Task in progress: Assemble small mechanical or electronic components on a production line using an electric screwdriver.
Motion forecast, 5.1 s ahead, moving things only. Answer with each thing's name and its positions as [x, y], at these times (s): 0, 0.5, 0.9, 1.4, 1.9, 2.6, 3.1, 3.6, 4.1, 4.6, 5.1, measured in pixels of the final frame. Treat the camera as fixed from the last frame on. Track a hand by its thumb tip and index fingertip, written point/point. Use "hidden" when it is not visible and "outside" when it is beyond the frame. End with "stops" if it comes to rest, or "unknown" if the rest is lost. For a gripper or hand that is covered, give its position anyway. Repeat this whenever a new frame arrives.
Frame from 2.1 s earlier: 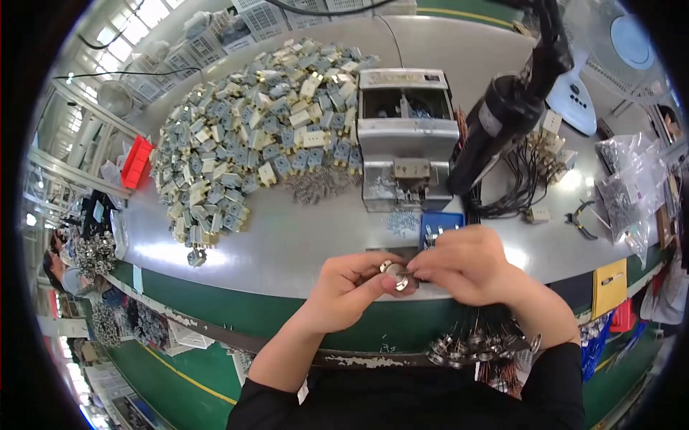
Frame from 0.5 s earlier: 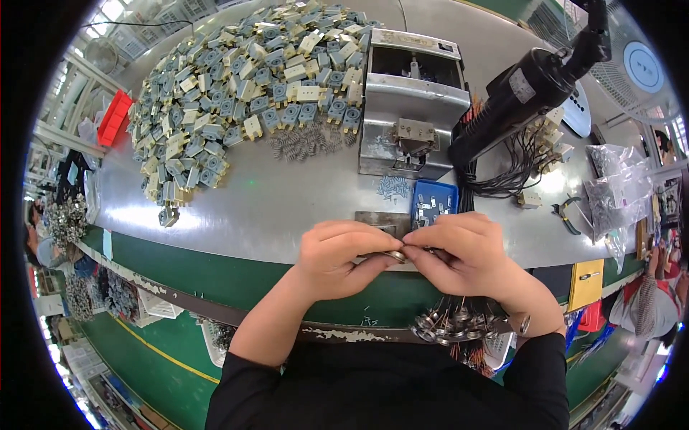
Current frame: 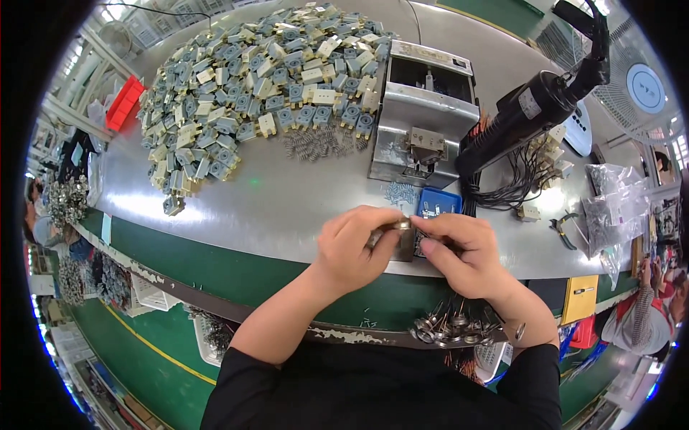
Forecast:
round metal capsule with black lead: [402, 225] [407, 254] [409, 242] [442, 267] [418, 265] [445, 228] [484, 243] [475, 249] [461, 253] [441, 273] [432, 228]
gray and cream switch block: [223, 166] [223, 166] [223, 166] [231, 186] [239, 205] [312, 238] [364, 235] [385, 236] stops
left hand: [389, 221]/[396, 213] [402, 256]/[410, 251] [406, 246]/[406, 230] [267, 179]/[254, 156] [251, 220]/[234, 202] [325, 244]/[309, 213] [383, 239]/[390, 226] [388, 251]/[391, 227] [377, 213]/[377, 200] [354, 183]/[355, 169] [377, 229]/[386, 221]
right hand: [425, 245]/[411, 220] [433, 255]/[416, 240] [436, 248]/[411, 223] [452, 252]/[446, 227] [452, 253]/[450, 246] [462, 224]/[458, 214] [475, 216]/[477, 214] [471, 220]/[472, 219] [466, 233]/[458, 229] [461, 267]/[448, 263] [448, 235]/[446, 230]

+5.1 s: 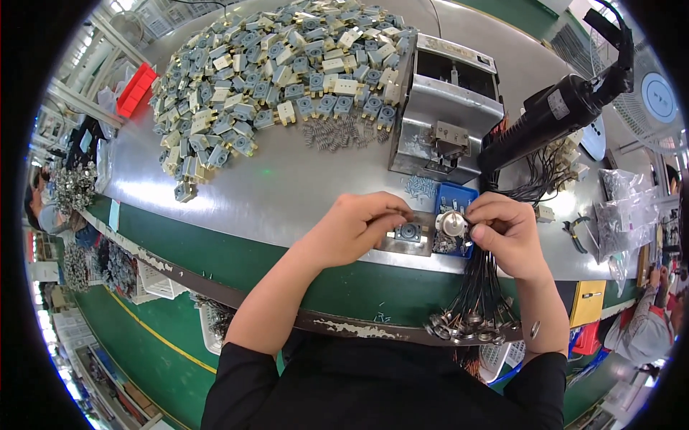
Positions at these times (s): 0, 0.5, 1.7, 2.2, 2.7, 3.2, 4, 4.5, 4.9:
round metal capsule with black lead: [452, 224] [439, 223] [409, 234] [410, 235] [410, 233] [410, 233] stops
black electric screwdriver: [544, 118] [544, 118] [544, 118] [544, 118] [544, 118] [544, 118] [544, 118] [544, 118] [531, 80]
left hand: [396, 222]/[405, 214] [405, 244]/[407, 226] [407, 246]/[416, 223] [403, 247]/[418, 224] [406, 246]/[417, 223] [407, 247]/[416, 225] [407, 246]/[416, 223] [406, 246]/[419, 226] [404, 248]/[417, 229]
right hand: [468, 232]/[465, 226] [463, 231]/[456, 224] [436, 241]/[429, 231] [444, 241]/[432, 231] [445, 228]/[433, 219] [437, 228]/[432, 223] [428, 232]/[427, 219] [609, 156]/[576, 110] [590, 86]/[484, 44]

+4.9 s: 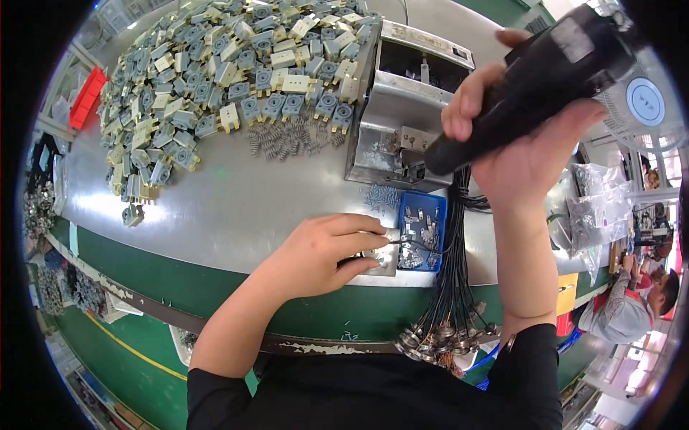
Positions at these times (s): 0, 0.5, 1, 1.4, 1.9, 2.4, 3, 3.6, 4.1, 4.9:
black electric screwdriver: [533, 88] [526, 84] [523, 84] [523, 114] [509, 207] [508, 219] [498, 255] [552, 112] [537, 96] [510, 175]
right hand: [610, 112]/[472, 36] [610, 106]/[496, 33] [610, 110]/[487, 36] [611, 156]/[474, 55] [597, 278]/[461, 104] [585, 303]/[464, 116] [530, 360]/[441, 195] [637, 180]/[539, 42] [619, 125]/[512, 36] [607, 258]/[433, 63]

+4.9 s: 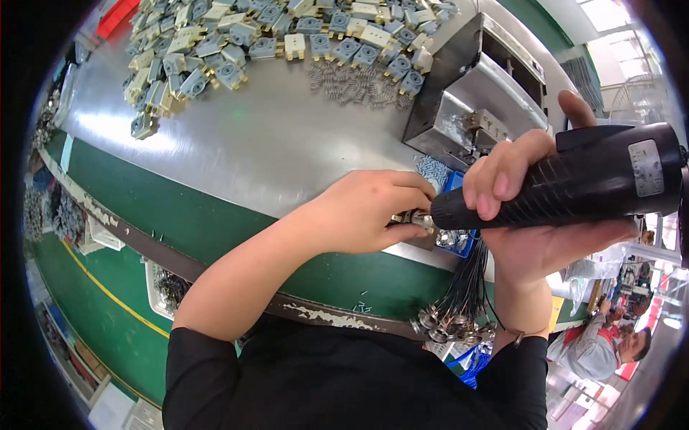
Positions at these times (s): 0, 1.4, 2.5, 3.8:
round metal capsule with black lead: [421, 219] hidden [409, 239] [428, 228]
gray and cream switch block: [409, 218] [407, 217] [399, 239] [424, 240]
black electric screwdriver: [571, 181] [554, 217] [545, 154] [545, 154]
left hand: [417, 233]/[420, 214] [417, 233]/[417, 215] [406, 252]/[417, 236] [416, 247]/[427, 210]
right hand: [651, 249]/[552, 69] [599, 308]/[519, 136] [504, 226]/[539, 182] [426, 255]/[444, 229]

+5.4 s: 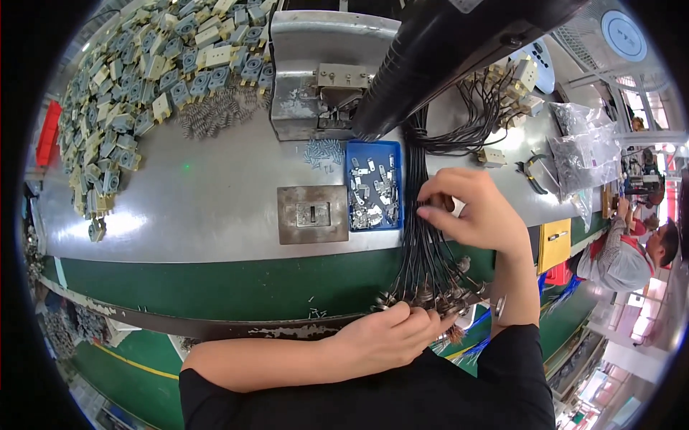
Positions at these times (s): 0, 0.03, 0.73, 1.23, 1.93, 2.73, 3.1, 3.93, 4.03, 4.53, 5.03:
round metal capsule with black lead: hidden hidden hidden hidden [379, 307] [300, 305] [260, 301] [299, 222] [312, 241] [315, 233] [327, 253]
left hand: [415, 338]/[450, 312] [415, 336]/[450, 312] [423, 353]/[439, 339] [405, 322]/[405, 299] [403, 329]/[389, 290] [363, 316]/[377, 310] [276, 282]/[265, 290] [307, 231]/[313, 195] [314, 247]/[336, 216] [312, 248]/[334, 198] [333, 268]/[342, 251]
right hand: [429, 211]/[428, 201] [427, 214]/[425, 204] [435, 219]/[427, 210] [452, 273]/[454, 237] [405, 252]/[411, 221] [370, 270]/[388, 237] [313, 274]/[299, 259] [344, 228]/[334, 215] [352, 235]/[346, 222] [338, 256]/[364, 241] [322, 257]/[361, 224]

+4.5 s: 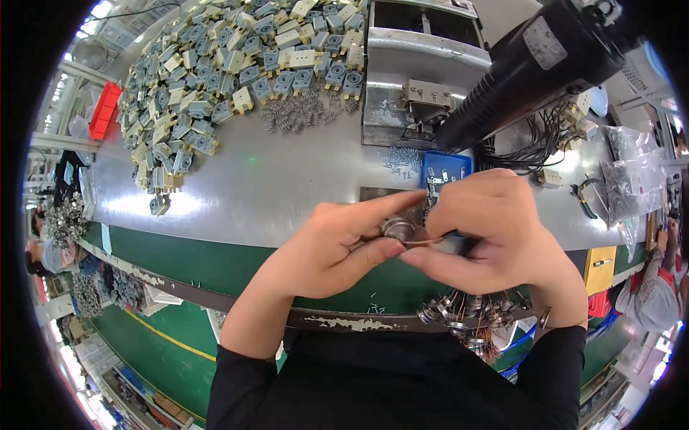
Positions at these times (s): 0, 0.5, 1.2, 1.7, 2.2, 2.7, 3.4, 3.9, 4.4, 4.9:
round metal capsule with black lead: [398, 229] [405, 248] [385, 239] [372, 199] [374, 216] [381, 225] [379, 223] [379, 210] [414, 222] [448, 222]
gray and cream switch block: [205, 143] [205, 143] [205, 143] [205, 143] [205, 143] [205, 143] [205, 143] [205, 143] [205, 143] [222, 164]
left hand: [392, 243]/[416, 200] [408, 263]/[419, 248] [358, 231]/[400, 233] [377, 203]/[381, 195] [381, 219]/[385, 239] [391, 225]/[394, 236] [384, 222]/[398, 234] [392, 214]/[394, 221] [367, 223]/[357, 207] [217, 178]/[208, 161]
right hand: [417, 251]/[442, 240] [403, 251]/[438, 226] [423, 228]/[383, 209] [420, 222]/[380, 185] [417, 223]/[382, 191] [416, 238]/[385, 205] [416, 241]/[374, 206] [413, 225]/[386, 197] [439, 241]/[419, 200] [458, 215]/[456, 202]

